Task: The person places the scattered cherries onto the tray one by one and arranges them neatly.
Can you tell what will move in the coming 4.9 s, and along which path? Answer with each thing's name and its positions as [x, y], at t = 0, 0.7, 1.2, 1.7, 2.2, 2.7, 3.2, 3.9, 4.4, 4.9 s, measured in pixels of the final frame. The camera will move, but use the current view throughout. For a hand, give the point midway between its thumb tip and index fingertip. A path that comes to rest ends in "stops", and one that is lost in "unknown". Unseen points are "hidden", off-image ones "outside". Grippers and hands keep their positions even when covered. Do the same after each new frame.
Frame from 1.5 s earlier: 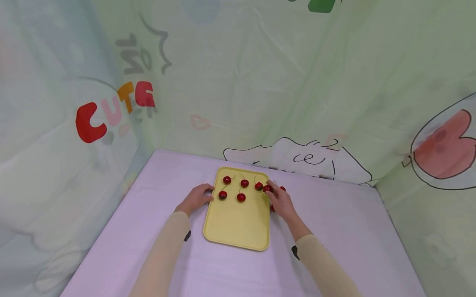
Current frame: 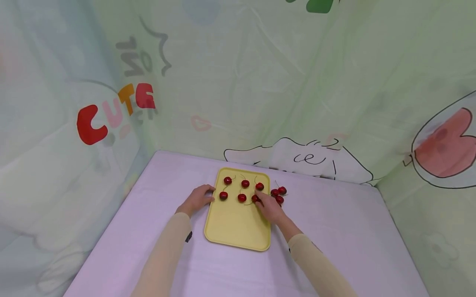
red cherry: [274, 210] [274, 210] [274, 210] [274, 210] [275, 210] [277, 208] [278, 206] [279, 204] [271, 200] [248, 199]
right hand: [266, 196] [284, 181] [299, 188] [292, 200] [288, 204] [290, 204] [291, 203] [291, 201] [284, 197] [258, 196]

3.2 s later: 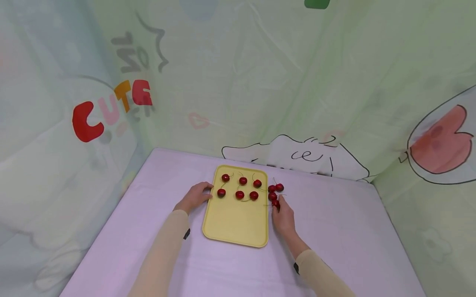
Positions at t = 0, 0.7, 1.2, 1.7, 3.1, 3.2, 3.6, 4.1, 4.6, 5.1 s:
red cherry: [275, 203] [277, 202] [269, 197] [246, 196] [217, 209] stops
right hand: [288, 200] [289, 198] [282, 194] [255, 193] [227, 206] [227, 205] [233, 204] [266, 195] [288, 199] [288, 197]

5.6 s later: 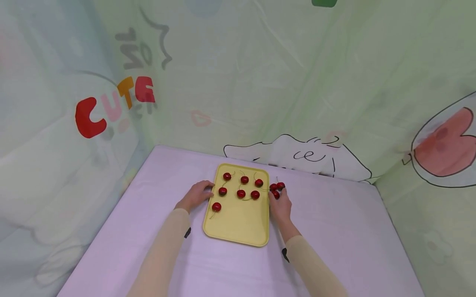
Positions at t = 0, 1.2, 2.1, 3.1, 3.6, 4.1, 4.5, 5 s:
red cherry: [276, 195] [279, 193] [244, 205] [237, 212] stops
right hand: [289, 190] [291, 187] [255, 198] [245, 204] [251, 202] [271, 195] [287, 193] [294, 191]

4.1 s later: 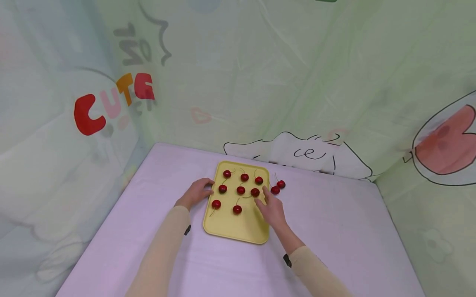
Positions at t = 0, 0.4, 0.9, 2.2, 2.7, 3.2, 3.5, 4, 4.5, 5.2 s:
red cherry: [275, 190] [275, 190] [275, 190] [275, 190] [275, 188] [276, 189] [270, 192] [259, 204] [254, 209] [254, 210]
right hand: [271, 193] [287, 191] [295, 189] [285, 187] [285, 185] [287, 185] [282, 188] [270, 200] [264, 205] [264, 206]

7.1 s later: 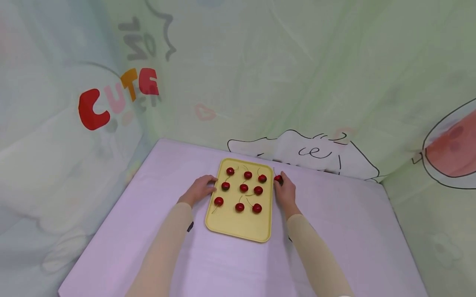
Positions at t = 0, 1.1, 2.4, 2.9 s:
red cherry: [278, 178] [248, 186] [218, 223] hidden
right hand: [290, 176] [258, 185] [228, 222] unknown

